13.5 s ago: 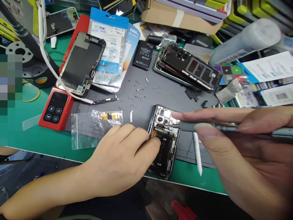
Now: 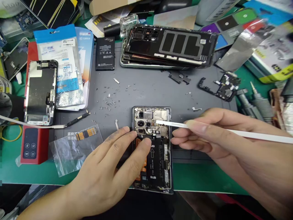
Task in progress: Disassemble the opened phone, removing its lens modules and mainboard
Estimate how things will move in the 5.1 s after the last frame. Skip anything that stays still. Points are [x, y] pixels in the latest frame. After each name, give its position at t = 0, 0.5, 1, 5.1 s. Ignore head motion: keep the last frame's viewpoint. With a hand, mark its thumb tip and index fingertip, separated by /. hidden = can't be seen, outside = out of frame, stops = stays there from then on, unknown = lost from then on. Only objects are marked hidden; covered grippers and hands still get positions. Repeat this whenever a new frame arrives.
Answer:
white plastic spudger: [229, 131] [231, 136] [230, 154] [234, 132]
left hand: [131, 159]/[147, 142] [131, 159]/[147, 141] [132, 159]/[149, 143] [144, 184]/[156, 162]
right hand: [185, 124]/[185, 131] [188, 127]/[187, 133] [180, 136]/[187, 140] [202, 131]/[197, 129]

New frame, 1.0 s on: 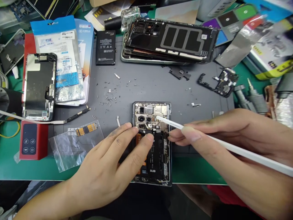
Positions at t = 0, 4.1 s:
white plastic spudger: [227, 145] [230, 126]
left hand: [132, 154]/[149, 137] [144, 178]/[155, 156]
right hand: [179, 130]/[185, 134] [200, 125]/[195, 124]

